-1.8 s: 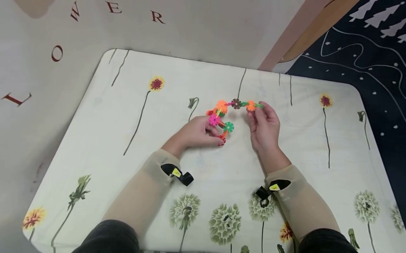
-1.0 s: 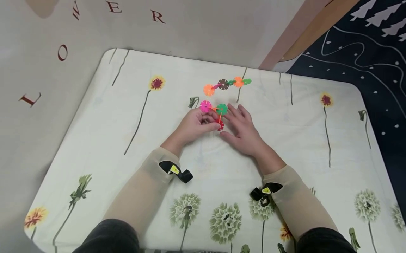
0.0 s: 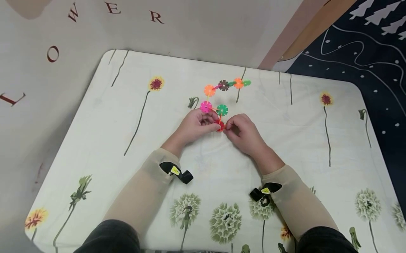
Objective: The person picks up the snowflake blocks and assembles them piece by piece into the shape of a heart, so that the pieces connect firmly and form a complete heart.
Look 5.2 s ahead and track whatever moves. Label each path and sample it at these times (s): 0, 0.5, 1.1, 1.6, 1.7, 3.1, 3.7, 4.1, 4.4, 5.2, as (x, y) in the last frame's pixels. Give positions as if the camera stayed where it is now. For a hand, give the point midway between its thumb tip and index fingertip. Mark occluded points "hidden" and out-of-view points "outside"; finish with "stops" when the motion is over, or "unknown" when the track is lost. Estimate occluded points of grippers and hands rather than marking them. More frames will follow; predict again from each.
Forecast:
right hand: (221, 130) (222, 124) (224, 127) (224, 128) (224, 128) (215, 129) (218, 128) (223, 122) (228, 118) (231, 119)

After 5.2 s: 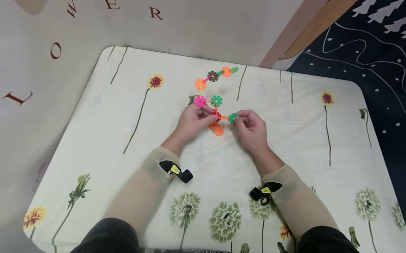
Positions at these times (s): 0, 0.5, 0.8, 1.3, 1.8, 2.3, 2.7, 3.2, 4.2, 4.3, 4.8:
multicolored snowflake block chain: (216, 100) (215, 101) (215, 101) (217, 102) (220, 98) (209, 108) (208, 103) stops
orange snowflake block: (225, 118) (224, 118) (223, 118) (223, 120) (224, 117) (215, 125) (213, 122) stops
dark green snowflake block: (233, 118) (232, 119) (231, 119) (230, 121) (232, 118) (224, 124) (222, 121) stops
orange snowflake block: (219, 131) (219, 131) (219, 131) (219, 131) (219, 131) (219, 131) (219, 131) (219, 131) (228, 119) stops
left hand: (210, 115) (210, 115) (209, 115) (210, 118) (213, 117) (217, 125) (213, 120) stops
right hand: (230, 117) (228, 119) (228, 119) (226, 121) (227, 119) (220, 127) (221, 123) (213, 133) (226, 118) (229, 116) (230, 116)

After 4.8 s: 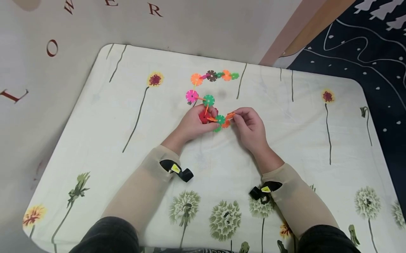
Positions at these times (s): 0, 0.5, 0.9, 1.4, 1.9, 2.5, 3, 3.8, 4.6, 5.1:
multicolored snowflake block chain: (209, 100) (210, 102) (210, 103) (211, 103) (218, 99) (219, 98) (216, 94) (215, 94) (217, 96) (215, 97)
orange snowflake block: (213, 119) (211, 121) (210, 122) (211, 123) (212, 116) (211, 115) (208, 111) (208, 111) (209, 112) (207, 114)
orange snowflake block: (230, 116) (225, 120) (224, 122) (223, 125) (226, 122) (223, 122) (223, 118) (223, 117) (223, 119) (221, 121)
orange snowflake block: (226, 124) (226, 124) hidden hidden hidden hidden (225, 124) (231, 116) (231, 117) (228, 119)
right hand: (229, 115) (224, 121) (222, 124) (219, 126) (224, 123) (221, 122) (219, 122) (230, 114) (228, 116) (226, 120)

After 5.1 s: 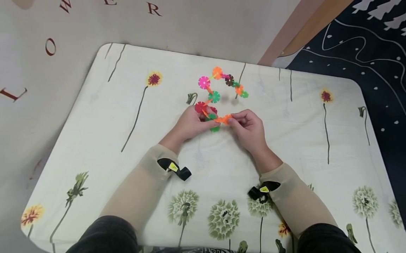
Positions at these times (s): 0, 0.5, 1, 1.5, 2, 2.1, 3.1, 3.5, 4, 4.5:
multicolored snowflake block chain: (214, 97) (214, 99) (215, 96) (217, 94) (215, 89) stops
orange snowflake block: (206, 113) (205, 115) (205, 111) (205, 108) (202, 102) stops
dark green snowflake block: (211, 117) (211, 118) (210, 116) (208, 115) (205, 109) stops
orange snowflake block: (219, 120) (219, 122) (218, 119) (217, 118) (214, 113) stops
orange snowflake block: (226, 119) (226, 120) (225, 118) (225, 117) (222, 116) stops
light green snowflake block: (215, 129) (215, 129) (215, 129) (215, 129) (215, 129) (215, 129) (218, 130) (228, 116) (230, 114) (228, 118)
left hand: (211, 120) (210, 121) (212, 118) (213, 114) (207, 111) stops
right hand: (225, 119) (224, 122) (223, 120) (221, 119) (220, 120) (218, 122) (212, 131) (224, 118) (227, 116) (224, 121)

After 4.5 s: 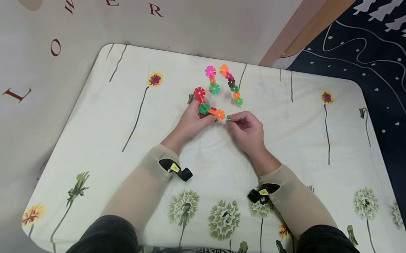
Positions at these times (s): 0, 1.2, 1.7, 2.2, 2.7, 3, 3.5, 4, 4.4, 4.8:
orange snowflake block: (202, 100) (204, 103) (203, 102) (201, 99) (202, 98) (202, 97) (201, 92) stops
dark green snowflake block: (204, 108) (205, 111) (205, 109) (203, 106) (203, 106) (203, 104) (201, 101) stops
orange snowflake block: (213, 112) (213, 115) (213, 114) (211, 111) (211, 110) (210, 109) (209, 107) stops
orange snowflake block: (220, 115) (220, 118) (220, 115) (218, 113) (218, 112) (217, 111) (215, 109) stops
light green snowflake block: (228, 118) (226, 122) (225, 120) (225, 119) (225, 119) (224, 119) (220, 116) stops
brown snowflake block: hidden hidden hidden hidden hidden hidden (213, 119) (213, 119) (218, 120) (222, 121)
right hand: (225, 121) (223, 124) (222, 124) (213, 124) (208, 131) (209, 130) (209, 129) (209, 130) (211, 126) (219, 124)

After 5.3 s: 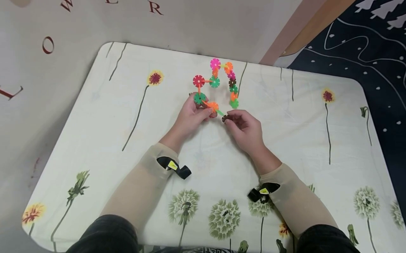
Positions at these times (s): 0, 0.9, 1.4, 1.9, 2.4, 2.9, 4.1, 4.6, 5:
multicolored snowflake block chain: (214, 82) (217, 83) (219, 86) (221, 87) (217, 85) (217, 86) (201, 76) (204, 77) (207, 79)
orange snowflake block: (199, 90) (202, 91) (203, 94) (204, 94) (202, 91) (199, 90) (186, 83) (188, 84) (190, 85)
dark green snowflake block: (200, 98) (202, 100) (203, 101) (204, 102) (201, 100) (198, 98) (187, 92) (188, 93) (190, 93)
orange snowflake block: (207, 104) (209, 105) (210, 107) (211, 108) (207, 106) (204, 106) (193, 98) (195, 99) (196, 100)
orange snowflake block: (214, 106) (216, 108) (216, 111) (217, 111) (213, 110) (209, 110) (200, 102) (201, 103) (202, 104)
light green snowflake block: (220, 112) (222, 114) (222, 116) (222, 117) (220, 116) (216, 116) (208, 107) (209, 108) (210, 110)
brown snowflake block: (225, 118) (226, 117) (227, 119) (227, 119) (224, 119) (220, 118) (215, 109) (216, 111) (217, 113)
red snowflake block: (213, 115) hidden hidden hidden hidden hidden (216, 119) (224, 119) (226, 119)
left hand: (204, 105) (206, 106) (208, 109) (209, 109) (214, 113) (210, 114) (202, 104) (203, 106) (204, 108)
right hand: (221, 118) (223, 117) (221, 119) (220, 119) (218, 120) (217, 119) (209, 129) (219, 120) (222, 122)

